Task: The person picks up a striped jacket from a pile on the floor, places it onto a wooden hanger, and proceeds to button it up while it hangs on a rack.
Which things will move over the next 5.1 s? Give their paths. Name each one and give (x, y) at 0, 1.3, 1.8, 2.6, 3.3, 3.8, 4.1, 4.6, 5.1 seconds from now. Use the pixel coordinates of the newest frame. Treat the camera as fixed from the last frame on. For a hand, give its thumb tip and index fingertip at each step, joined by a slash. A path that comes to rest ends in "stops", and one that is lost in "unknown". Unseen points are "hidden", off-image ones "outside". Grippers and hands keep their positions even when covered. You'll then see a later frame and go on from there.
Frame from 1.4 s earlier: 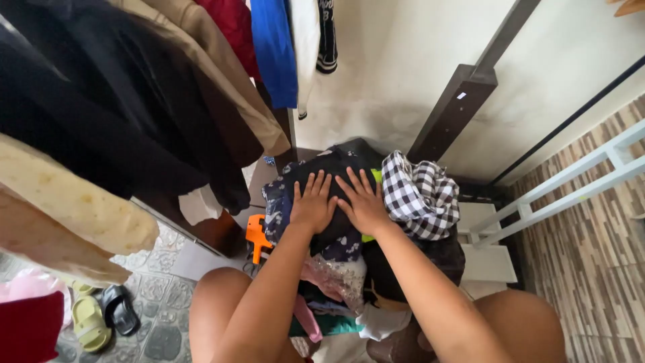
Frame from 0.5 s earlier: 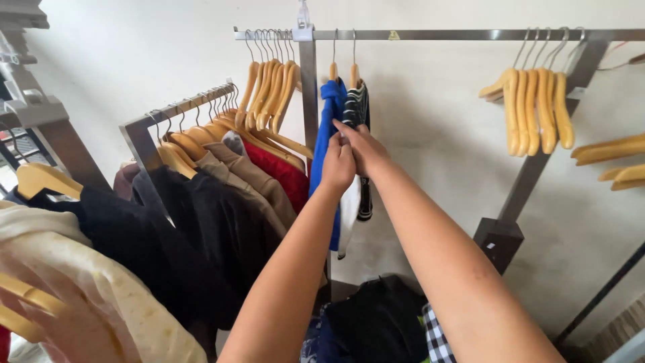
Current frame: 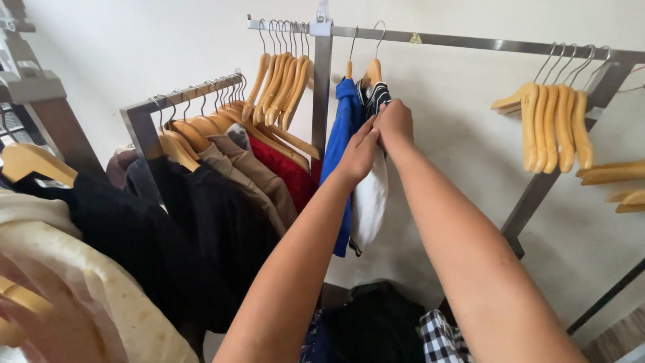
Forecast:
black striped jacket with white sleeves: (372, 166) outside outside outside outside outside outside stops
wooden hanger: (374, 73) (457, 344) (435, 326) stops
left hand: (374, 128)/(375, 115) outside outside/(422, 350) (424, 362)/(430, 350) outside outside outside outside (394, 341)/outside
right hand: (384, 104)/(387, 113) outside outside outside outside outside outside outside outside

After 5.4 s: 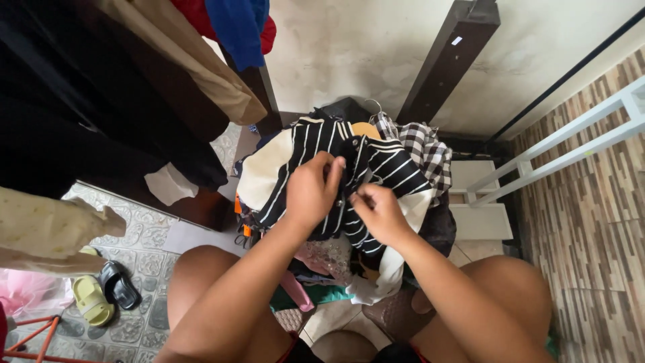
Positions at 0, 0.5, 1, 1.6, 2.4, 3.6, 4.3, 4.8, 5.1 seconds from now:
left hand: (341, 161)/(335, 172) (348, 190)/(339, 199) (338, 177)/(341, 188) (341, 186)/(334, 185) (343, 192)/(333, 194) (318, 165)/(314, 159) (344, 187)/(340, 187) (322, 174)/(326, 175) (294, 168)/(297, 172)
right hand: (351, 197)/(353, 206) (365, 189)/(368, 200) (359, 186)/(358, 206) (378, 172)/(388, 174) (344, 199)/(346, 199) (340, 208)/(346, 187) (351, 190)/(347, 195) (358, 188)/(348, 192) (388, 182)/(383, 187)

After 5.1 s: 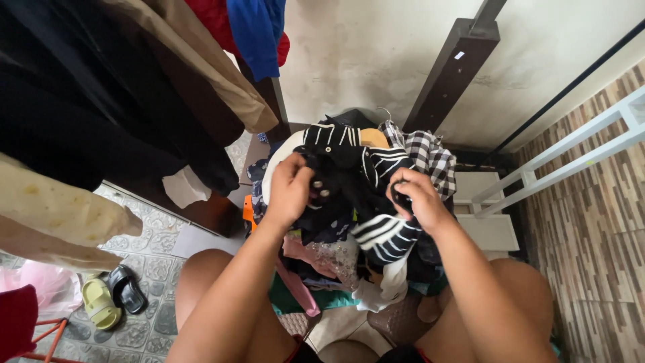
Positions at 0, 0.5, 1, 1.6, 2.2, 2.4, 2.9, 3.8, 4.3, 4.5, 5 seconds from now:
black striped jacket with white sleeves: (353, 187) (356, 189) (378, 198) (374, 191) (402, 193) (402, 193) (402, 193) (389, 202) (366, 199) (360, 199) (372, 199)
wooden hanger: (373, 136) (373, 136) (375, 137) (395, 143) outside outside outside hidden hidden hidden hidden
left hand: (307, 170)/(309, 174) (364, 201)/(347, 176) (307, 145)/(302, 146) (306, 148)/(296, 137) outside/(428, 7) outside outside (309, 170)/(300, 137) (365, 201)/(340, 156) (345, 164)/(311, 154) (354, 189)/(354, 175)
right hand: (397, 185)/(391, 190) (377, 192)/(388, 181) (472, 167)/(472, 171) (415, 184)/(424, 178) outside outside outside (448, 185)/(459, 173) (384, 200)/(388, 187) (386, 199)/(386, 194) (393, 193)/(397, 185)

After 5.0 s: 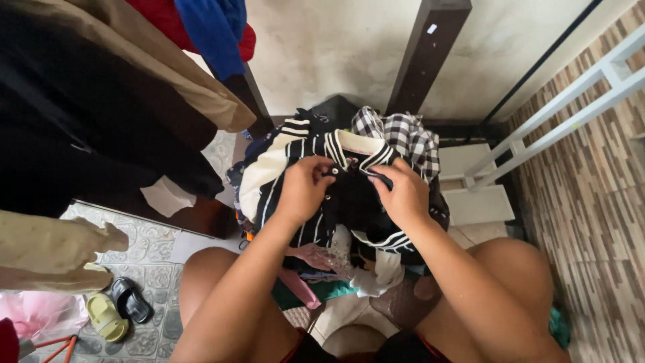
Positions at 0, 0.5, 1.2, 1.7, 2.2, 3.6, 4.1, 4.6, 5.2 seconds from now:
black striped jacket with white sleeves: (341, 192) (335, 189) (323, 194) (325, 197) (326, 197) (318, 198) (318, 200) stops
left hand: (332, 180)/(330, 166) (358, 172)/(356, 164) (355, 181)/(359, 172) (363, 179)/(364, 173) (341, 168)/(338, 161) (347, 187)/(354, 167) (358, 194)/(363, 173) (359, 195)/(367, 187) (356, 197)/(367, 185)
right hand: (372, 179)/(375, 171) (369, 177)/(362, 175) (370, 176)/(367, 172) (367, 179)/(364, 174) (369, 175)/(373, 165) (374, 191)/(363, 193) (371, 193)/(366, 199) (372, 193)/(370, 194) (370, 190)/(367, 183)

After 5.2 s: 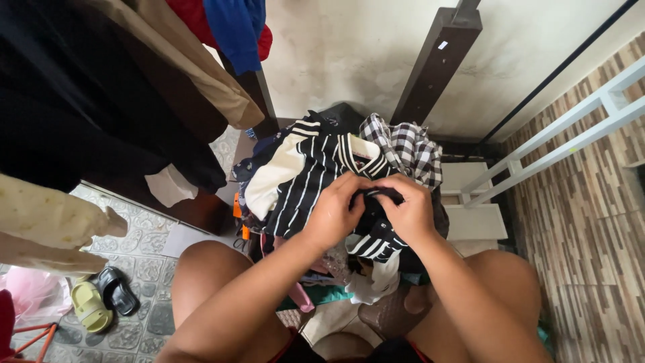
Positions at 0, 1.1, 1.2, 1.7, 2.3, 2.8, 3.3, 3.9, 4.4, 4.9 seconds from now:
left hand: (361, 197)/(373, 186) (347, 185)/(352, 170) (350, 187)/(355, 174) (363, 201)/(373, 184) (365, 199)/(376, 190) (342, 178)/(352, 172) (326, 199)/(323, 195) (349, 196)/(351, 168) (349, 198)/(355, 163) (362, 201)/(363, 165)
right hand: (374, 192)/(372, 185) (376, 190)/(368, 191) (364, 199)/(363, 207) (376, 199)/(373, 200) (379, 196)/(375, 185) (381, 207)/(385, 201) (412, 181)/(417, 175) (379, 205)/(370, 209) (397, 196)/(382, 204) (376, 197)/(374, 201)

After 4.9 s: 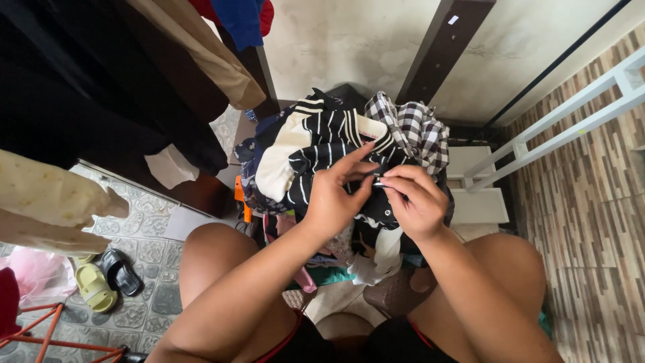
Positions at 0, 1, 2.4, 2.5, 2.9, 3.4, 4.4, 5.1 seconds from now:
left hand: (369, 180)/(371, 143) (363, 185)/(375, 142) (353, 159)/(357, 171) (354, 159)/(358, 171) (347, 159)/(353, 171) (350, 157)/(351, 169) (364, 175)/(359, 164) (378, 186)/(378, 176)
right hand: (384, 176)/(382, 180) (393, 178)/(390, 171) (349, 207)/(360, 195) (348, 215)/(358, 196) (350, 205)/(354, 196) (392, 180)/(380, 181) (391, 180)/(382, 179) (386, 180)/(387, 194)

